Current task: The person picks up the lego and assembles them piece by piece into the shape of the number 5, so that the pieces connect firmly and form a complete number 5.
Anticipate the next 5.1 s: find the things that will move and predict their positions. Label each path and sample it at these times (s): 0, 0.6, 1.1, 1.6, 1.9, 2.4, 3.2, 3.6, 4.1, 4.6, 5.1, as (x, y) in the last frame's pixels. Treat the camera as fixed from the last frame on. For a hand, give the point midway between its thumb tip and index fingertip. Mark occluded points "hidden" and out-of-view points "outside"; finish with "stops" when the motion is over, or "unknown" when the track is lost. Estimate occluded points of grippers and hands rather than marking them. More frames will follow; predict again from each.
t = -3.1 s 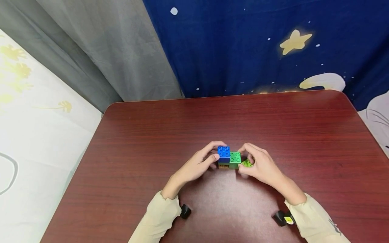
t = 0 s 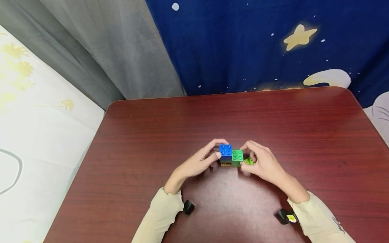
right hand: (239, 159) (239, 159) (239, 159) (239, 159) (239, 158) (239, 158) (239, 158) (240, 159) (239, 158) (243, 157) (253, 160)

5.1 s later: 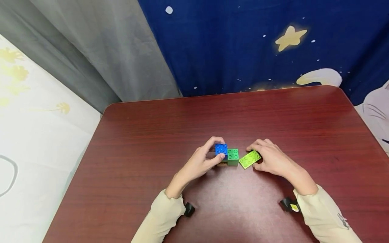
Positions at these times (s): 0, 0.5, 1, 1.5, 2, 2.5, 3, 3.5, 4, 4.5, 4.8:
lime green flat lego plate: (250, 159) (251, 159) (254, 151) (251, 146) (242, 148) (233, 145) (227, 146) stops
right hand: (248, 158) (252, 160) (256, 155) (252, 150) (242, 151) (234, 149) (229, 150) stops

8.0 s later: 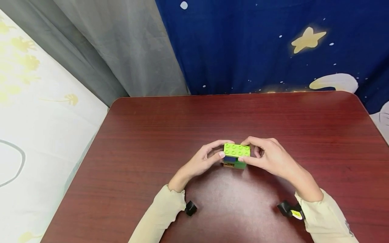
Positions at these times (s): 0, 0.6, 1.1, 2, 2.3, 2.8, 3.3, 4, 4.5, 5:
lime green flat lego plate: (237, 151) (237, 150) (237, 151) (236, 150) (237, 150) (237, 150) (237, 150) (238, 138) (239, 134) (240, 130)
blue, green and orange lego stack: (234, 162) (234, 162) (234, 163) (234, 163) (235, 163) (235, 163) (235, 163) (235, 153) (236, 152) (238, 150)
left hand: (227, 149) (226, 148) (227, 145) (227, 145) (224, 143) (210, 145) (216, 159) (220, 148) (223, 147) (225, 147)
right hand: (237, 155) (237, 156) (237, 156) (237, 154) (237, 154) (251, 156) (246, 164) (244, 156) (244, 152) (245, 149)

